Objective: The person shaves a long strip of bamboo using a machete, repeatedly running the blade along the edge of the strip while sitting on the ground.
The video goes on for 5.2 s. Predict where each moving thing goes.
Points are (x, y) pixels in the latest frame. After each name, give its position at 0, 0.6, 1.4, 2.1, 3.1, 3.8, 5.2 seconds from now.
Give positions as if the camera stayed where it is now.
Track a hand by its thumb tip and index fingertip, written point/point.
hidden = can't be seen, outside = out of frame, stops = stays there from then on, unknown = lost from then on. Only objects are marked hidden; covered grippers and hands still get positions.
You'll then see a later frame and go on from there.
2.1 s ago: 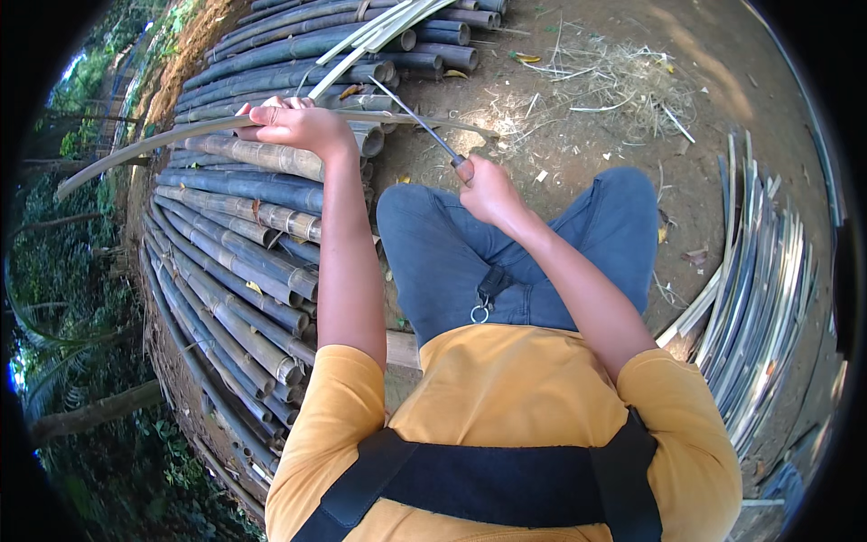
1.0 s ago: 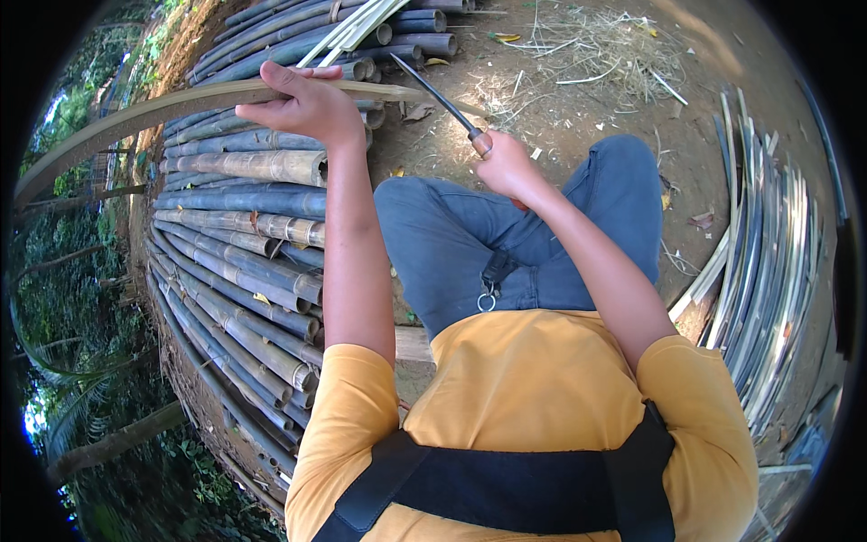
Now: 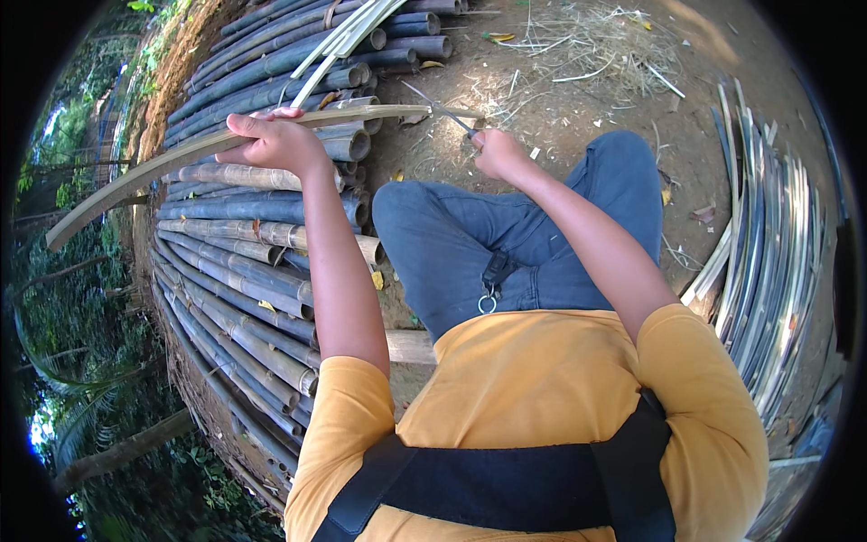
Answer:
long pale bamboo strip: (291, 122) (295, 132) (301, 128) (301, 128) (312, 128) (313, 141) (314, 144)
machete with wooden handle: (458, 121) (419, 126) (469, 127) (432, 133) (453, 127) stops
left hand: (230, 118)/(224, 129) (218, 142)/(220, 147) (214, 138)/(220, 144) (216, 135)/(211, 149) (205, 139)/(201, 154) (207, 162)/(202, 178) (210, 170)/(203, 189)
right hand: (479, 147)/(482, 151) (452, 151)/(455, 150) (494, 153)/(496, 152) (461, 166)/(464, 161) (471, 157)/(473, 156) (480, 156)/(484, 156) (478, 158)/(482, 156)

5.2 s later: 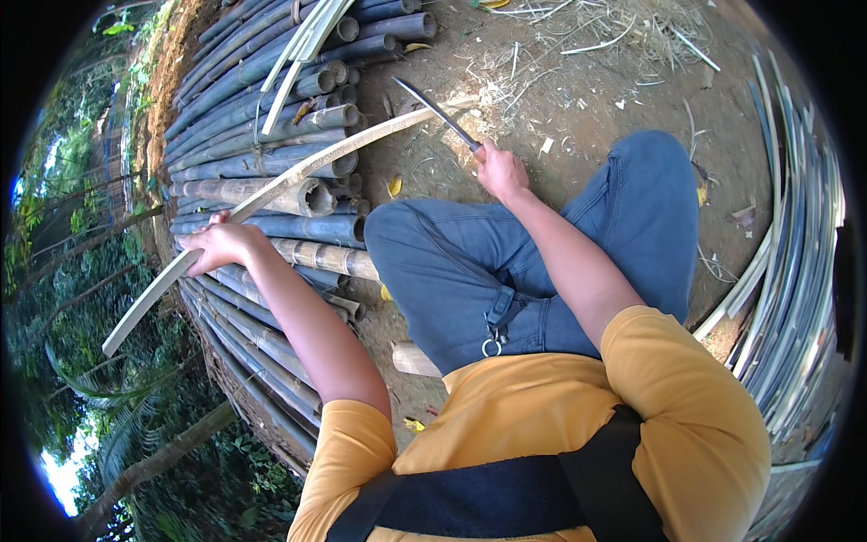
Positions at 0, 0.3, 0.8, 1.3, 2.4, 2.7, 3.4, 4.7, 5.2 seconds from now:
machete with wooden handle: (454, 125) (401, 145) (452, 126) (446, 127) (436, 127) (473, 121) (440, 126) (467, 121) (472, 126)
left hand: (182, 239)/(184, 254) (186, 241)/(187, 255) (190, 247)/(193, 257) (191, 245)/(193, 256) (195, 250)/(195, 265) (195, 249)/(195, 263) (200, 256)/(203, 269) (192, 247)/(193, 260) (193, 249)/(197, 261)
right hand: (481, 157)/(486, 153) (444, 173)/(445, 165) (475, 156)/(479, 152) (477, 156)/(479, 152) (463, 157)/(466, 153) (487, 151)/(491, 146) (474, 161)/(472, 147) (489, 148)/(493, 144) (493, 153)/(498, 150)

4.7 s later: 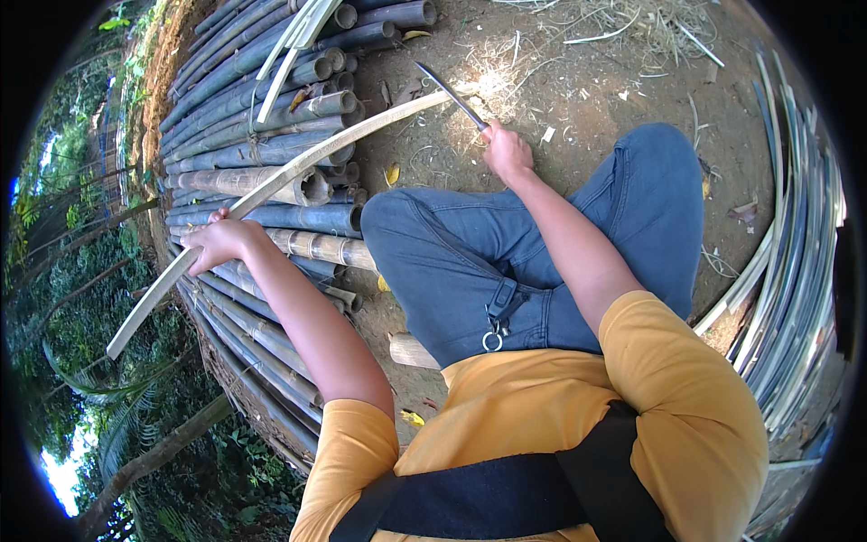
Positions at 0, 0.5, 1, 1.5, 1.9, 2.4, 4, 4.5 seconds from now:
long pale bamboo strip: (287, 172) (290, 173) (281, 177) (272, 185) (270, 190) (277, 182) (237, 216) (242, 212)
machete with wooden handle: (467, 110) (473, 115) (481, 117) (442, 112) (408, 126) (444, 110) (394, 160) (381, 165)
right hand: (489, 138)/(494, 133) (494, 143)/(499, 139) (497, 146)/(503, 146) (468, 137)/(475, 141) (447, 150)/(452, 150) (474, 135)/(478, 132) (439, 190)/(446, 184) (434, 185)/(442, 178)

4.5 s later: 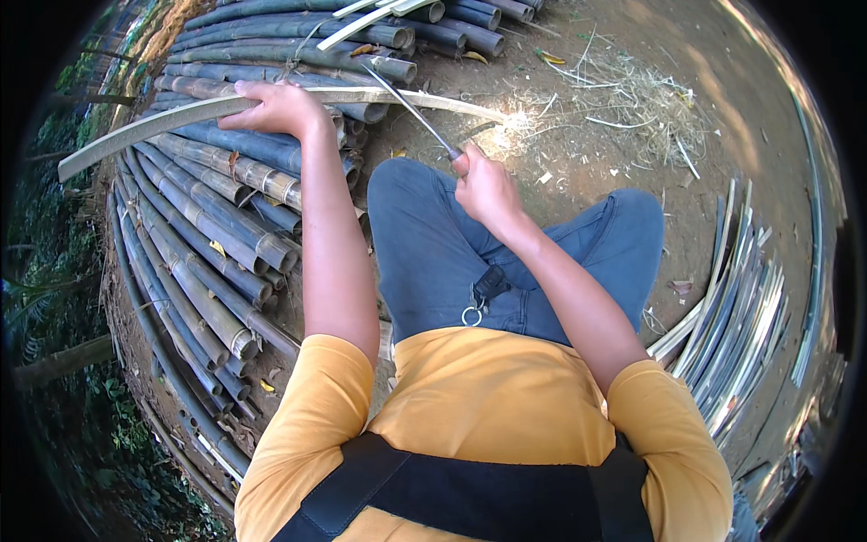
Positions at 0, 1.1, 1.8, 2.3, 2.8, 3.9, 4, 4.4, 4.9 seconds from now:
long pale bamboo strip: (291, 95) (303, 108) (312, 103) (316, 105) (322, 100) (318, 119) (315, 126) (314, 117) (328, 99)
machete with wooden handle: (431, 129) (436, 127) (489, 137) (470, 135) (514, 141) (467, 127) (447, 133) (491, 130) (517, 136)
left hand: (242, 85)/(224, 103) (237, 106)/(219, 127) (236, 98)/(212, 127) (232, 107)/(216, 128) (235, 94)/(216, 114) (235, 124)/(226, 138) (234, 129)/(225, 142) (236, 119)/(222, 137) (241, 95)/(224, 109)
right hand: (468, 165)/(473, 164) (461, 163)/(466, 167) (495, 166)/(499, 169) (484, 169)/(488, 174) (524, 166)/(528, 171) (479, 156)/(483, 160) (473, 160)/(479, 164) (493, 158)/(499, 161) (522, 165)/(525, 168)

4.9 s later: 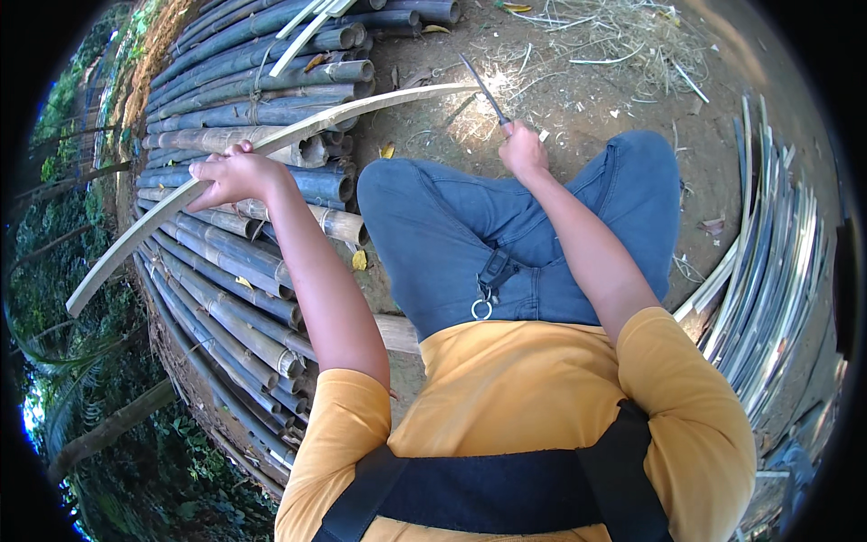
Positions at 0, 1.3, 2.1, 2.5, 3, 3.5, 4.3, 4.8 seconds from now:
long pale bamboo strip: (280, 137) (245, 81) outside outside outside (551, 25) (670, 100) (671, 121)
machete with wooden handle: (493, 104) (517, 159) (520, 171) stops
left hand: (196, 169)/(189, 184) (205, 63)/(198, 86) (235, 4)/(201, 23) (471, 60)/(458, 49) (524, 121)/(523, 112) (423, 91)/(418, 82) (463, 100)/(468, 98) (460, 116)/(449, 114)
right hand: (509, 132)/(515, 133) (518, 184)/(528, 165) (443, 43)/(432, 41) outside outside (575, 20)/(567, 24) (677, 102)/(678, 97) (680, 125)/(681, 121)

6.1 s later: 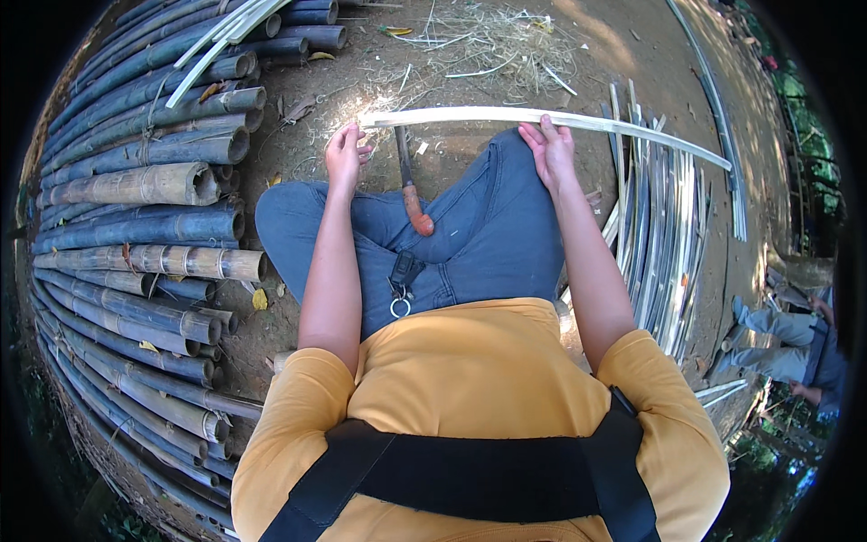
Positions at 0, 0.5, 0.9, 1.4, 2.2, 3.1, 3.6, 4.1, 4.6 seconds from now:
long pale bamboo strip: (545, 117) (529, 96) (419, 58) (317, 87) (321, 72) (309, 56) (310, 60) (304, 55) (291, 55)
left hand: (355, 124)/(357, 123) (382, 108)/(382, 107) (307, 84)/(305, 72) (238, 114)/(241, 110) (235, 97)/(238, 95) (232, 63)/(239, 62) (229, 74)/(236, 71) (234, 58)/(246, 55) (241, 45)/(253, 46)
right hand: (547, 116)/(546, 115) (529, 92)/(526, 92) (431, 51)/(425, 57) (361, 84)/(353, 102) (515, 144)/(518, 131) unknown

